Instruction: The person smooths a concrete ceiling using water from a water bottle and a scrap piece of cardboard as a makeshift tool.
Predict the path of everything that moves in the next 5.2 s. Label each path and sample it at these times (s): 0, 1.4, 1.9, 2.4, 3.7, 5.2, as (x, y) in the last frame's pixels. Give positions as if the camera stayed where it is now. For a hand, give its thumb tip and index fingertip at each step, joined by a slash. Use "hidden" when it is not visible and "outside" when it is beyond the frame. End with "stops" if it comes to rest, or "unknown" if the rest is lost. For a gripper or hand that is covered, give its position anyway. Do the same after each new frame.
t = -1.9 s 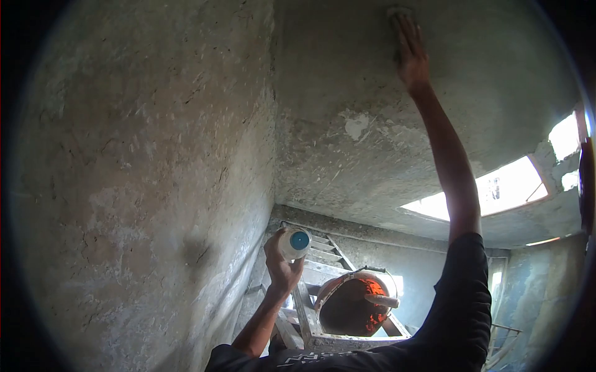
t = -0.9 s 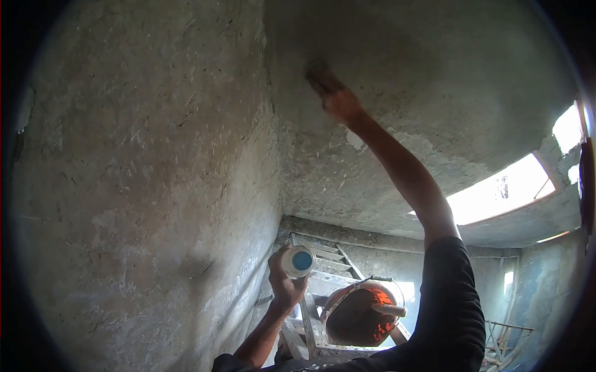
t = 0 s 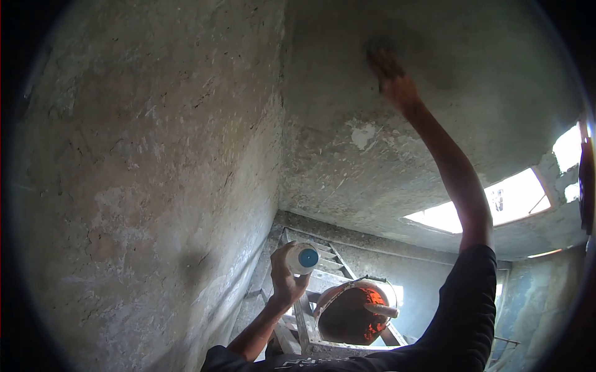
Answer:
clear plastic water bottle with blue cap: (302, 259) (297, 262) (364, 303) (391, 342) (387, 356) (390, 357)
brown cardboard scrap: (379, 56) (368, 169) (425, 263) (422, 303) (409, 337) (415, 330)
left hand: (310, 264)/(292, 244) (306, 269)/(288, 248) (376, 309)/(364, 283) (405, 345)/(398, 320) (409, 337)/(406, 327) (410, 351)/(397, 334)
right hand: (385, 75)/(370, 56) (373, 163)/(366, 153) (437, 271)/(427, 260) (418, 314)/(418, 298) (399, 338)/(416, 326) (413, 321)/(402, 316)

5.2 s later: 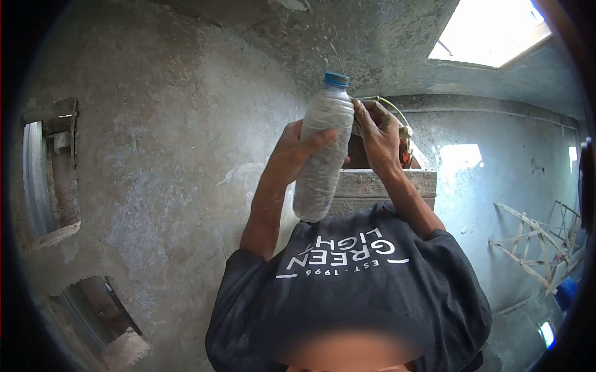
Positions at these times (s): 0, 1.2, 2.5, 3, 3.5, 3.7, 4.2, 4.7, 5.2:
clear plastic water bottle with blue cap: (324, 147) (284, 140) (282, 134) (274, 137) (298, 141) (299, 140) (307, 145) (304, 147) (307, 150)
brown cardboard scrap: (361, 113) (330, 93) (336, 109) (334, 113) (347, 112) (346, 115) (349, 115) (344, 119) (349, 134)
left hand: (328, 127)/(335, 121) (269, 123)/(299, 102) (268, 114)/(299, 98) (263, 115)/(293, 102) (295, 124)/(316, 110) (295, 125)/(318, 111) (304, 122)/(324, 115) (301, 130)/(327, 119) (308, 139)/(328, 125)
right hand: (356, 104)/(349, 105) (332, 122)/(336, 103) (365, 104)/(346, 98) (351, 103)/(338, 100) (362, 107)/(358, 94) (364, 107)/(355, 104) (353, 111)/(351, 102) (348, 115)/(346, 108) (348, 117)/(340, 115)

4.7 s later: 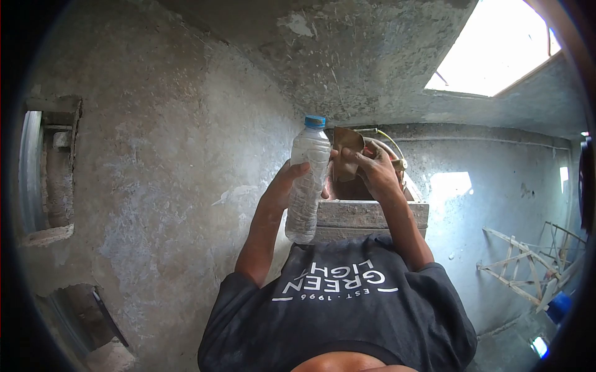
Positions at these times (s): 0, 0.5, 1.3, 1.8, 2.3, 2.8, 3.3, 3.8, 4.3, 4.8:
clear plastic water bottle with blue cap: (307, 179) (309, 181) (320, 192) (310, 180) (306, 171) (311, 172) (314, 174) (317, 174) (311, 175) (306, 173)
brown cardboard scrap: (346, 153) (350, 168) (366, 155) (348, 157) (336, 137) (337, 136) (339, 136) (336, 125) (337, 133) (333, 136)
left hand: (307, 163)/(330, 152) (312, 172)/(329, 157) (321, 196)/(334, 172) (308, 167)/(331, 151) (307, 164)/(319, 136) (314, 173)/(319, 147) (320, 176)/(323, 154) (327, 182)/(325, 151) (318, 183)/(322, 154) (313, 177)/(315, 141)
right hand: (350, 149)/(348, 141) (350, 151)/(342, 148) (374, 134)/(366, 130) (354, 139)/(359, 130) (347, 155)/(351, 147) (346, 153)/(353, 144) (344, 155)/(346, 156) (348, 150)/(348, 147) (343, 159)/(349, 166) (342, 166)/(346, 169)

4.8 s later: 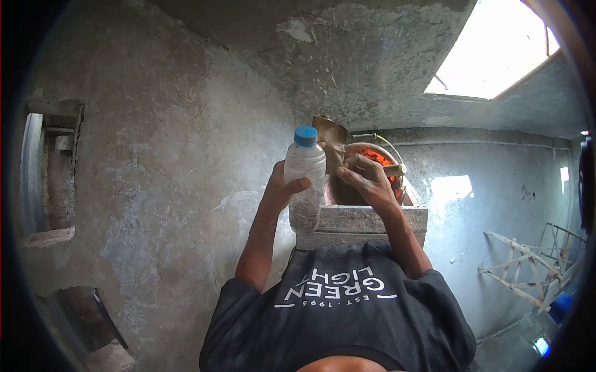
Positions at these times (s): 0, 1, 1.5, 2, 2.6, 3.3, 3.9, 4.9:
clear plastic water bottle with blue cap: (304, 179) (303, 182) (316, 197) (308, 195) (317, 193) (300, 187) (299, 187) (298, 179)
brown cardboard scrap: (332, 142) (354, 159) (356, 184) (360, 161) (357, 168) (366, 152) (339, 170) (335, 149)
left hand: (311, 183)/(314, 147) (293, 159)/(332, 149) (311, 202)/(333, 175) (307, 197)/(328, 167) (318, 195)/(335, 163) (290, 173)/(322, 156) (289, 181)/(325, 150) (303, 177)/(303, 153)
right hand: (340, 172)/(344, 175) (354, 183)/(347, 171) (360, 159)/(348, 157) (378, 140)/(369, 140) (373, 139)/(362, 140) (370, 157)/(373, 147) (364, 178)/(359, 157) (333, 148)/(329, 143)

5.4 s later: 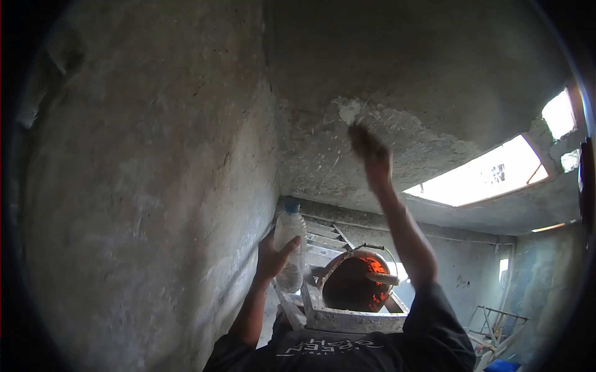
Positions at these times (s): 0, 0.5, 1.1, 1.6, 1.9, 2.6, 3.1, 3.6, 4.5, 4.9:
clear plastic water bottle with blue cap: (290, 246) (286, 238) (290, 239) (291, 239) (294, 238) (297, 239) (296, 240) (287, 215) (318, 58) outside
brown cardboard scrap: (360, 139) (342, 55) (350, 57) (367, 55) (371, 10) (329, 9) (304, 18) (342, 154) (358, 225) (357, 230)
left hand: (298, 239)/(292, 228) (294, 232)/(289, 223) (299, 234)/(294, 226) (301, 234)/(296, 225) (304, 234)/(299, 225) (307, 235)/(302, 225) (306, 236)/(301, 226) (291, 199)/(285, 196) (322, 34)/(328, 40) outside/(315, 5)
right hand: (363, 137)/(361, 126) (349, 66)/(335, 52) (350, 65)/(340, 51) (366, 64)/(359, 51) (368, 17)/outside (332, 16)/outside (314, 34)/(301, 20) (347, 158)/(342, 156) (361, 221)/(355, 216) (360, 227)/(356, 224)

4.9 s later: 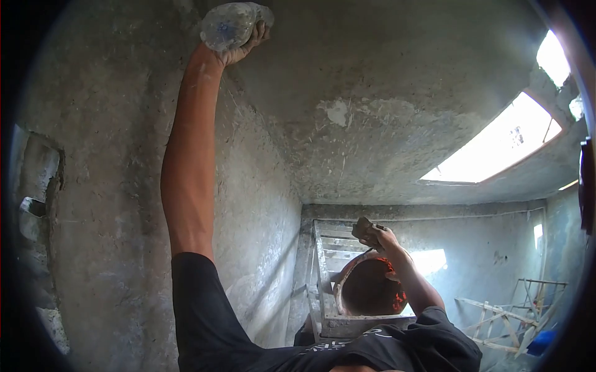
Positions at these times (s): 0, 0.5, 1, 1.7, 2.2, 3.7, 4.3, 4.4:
clear plastic water bottle with blue cap: (233, 26) (226, 37) (275, 169) (273, 197) (280, 196) (284, 212) (293, 214) (297, 214)
brown cardboard scrap: (366, 232) (366, 227) (284, 59) (270, 50) (268, 45) (271, 43) (292, 42) (301, 86)
left hand: (237, 13)/(257, 23) (243, 16)/(261, 28) (282, 160)/(270, 150) (280, 192)/(267, 183) (287, 193)/(274, 181) (295, 210)/(280, 195) (304, 212)/(291, 199) (307, 213)/(293, 200)
right hand: (368, 228)/(365, 225) (368, 225)/(365, 223) (295, 69)/(283, 56) (287, 60)/(269, 51) (283, 57)/(264, 49) (288, 58)/(268, 52) (308, 59)/(287, 49) (313, 93)/(294, 85)

